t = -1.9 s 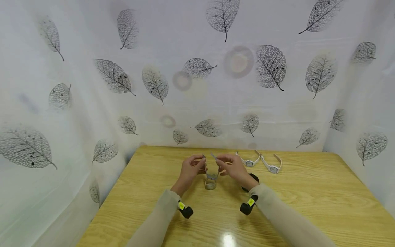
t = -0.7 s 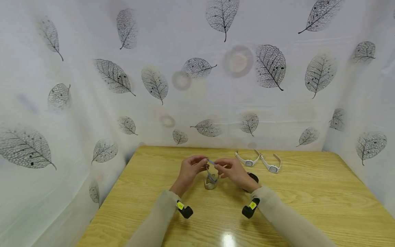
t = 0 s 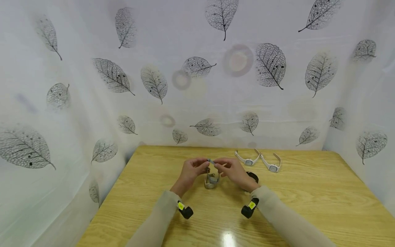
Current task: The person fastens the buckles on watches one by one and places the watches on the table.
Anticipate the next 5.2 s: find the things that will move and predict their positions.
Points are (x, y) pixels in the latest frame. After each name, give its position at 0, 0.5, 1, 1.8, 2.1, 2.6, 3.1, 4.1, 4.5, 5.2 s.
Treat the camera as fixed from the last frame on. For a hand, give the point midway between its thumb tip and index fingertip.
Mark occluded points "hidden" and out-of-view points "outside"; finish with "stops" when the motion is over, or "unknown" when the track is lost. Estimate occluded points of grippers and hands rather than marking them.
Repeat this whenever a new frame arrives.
right hand: (213, 164) (213, 162) (212, 162) (214, 164) (213, 166) (214, 166) (213, 167) (212, 168) (213, 166) (209, 157)

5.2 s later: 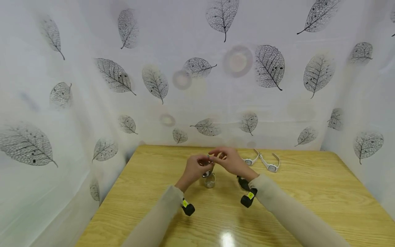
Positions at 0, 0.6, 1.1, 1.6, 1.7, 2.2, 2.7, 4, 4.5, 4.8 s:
right hand: (209, 156) (210, 156) (216, 153) (217, 153) (217, 153) (219, 151) (218, 153) (216, 154) stops

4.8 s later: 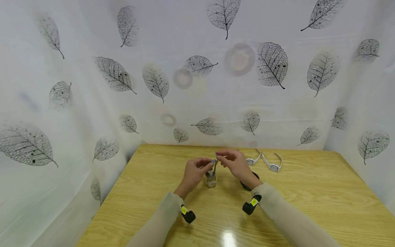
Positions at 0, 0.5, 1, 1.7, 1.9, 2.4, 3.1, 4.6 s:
right hand: (217, 155) (218, 162) (215, 162) stops

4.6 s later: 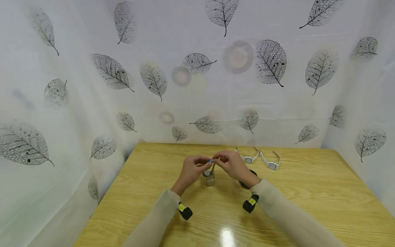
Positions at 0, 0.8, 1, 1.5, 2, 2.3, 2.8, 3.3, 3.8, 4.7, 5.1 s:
gray digital watch: (207, 172) (208, 170) (209, 170) (210, 165) (210, 165) (211, 166) (214, 165) (213, 167) (212, 161) (207, 158) (206, 157)
left hand: (212, 162) (211, 160) (210, 157) (207, 152) (207, 152) (207, 153) (209, 161) (210, 163) (208, 158) (203, 155) (203, 155)
right hand: (212, 161) (213, 158) (215, 157) (214, 157) (213, 159) (213, 159) (216, 158) (215, 159) (214, 155) (207, 153) (207, 153)

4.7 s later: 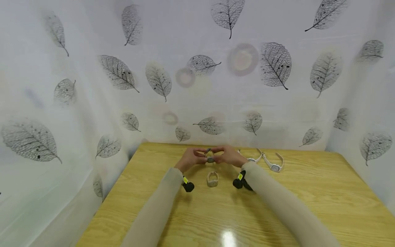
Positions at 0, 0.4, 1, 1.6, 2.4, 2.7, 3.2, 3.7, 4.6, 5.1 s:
left hand: (207, 156) (206, 156) (207, 157) (207, 157) (207, 157) (206, 156) (197, 157) (186, 160) (169, 169) (187, 159)
right hand: (210, 154) (210, 153) (210, 155) (210, 155) (211, 155) (212, 152) (214, 150) (218, 149) (240, 148) (252, 149)

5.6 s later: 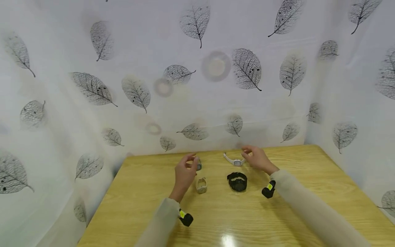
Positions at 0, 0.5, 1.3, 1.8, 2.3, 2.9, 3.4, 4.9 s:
left hand: (198, 156) (213, 149) (222, 152) (229, 156) (231, 159) (231, 160) (231, 160) (233, 154)

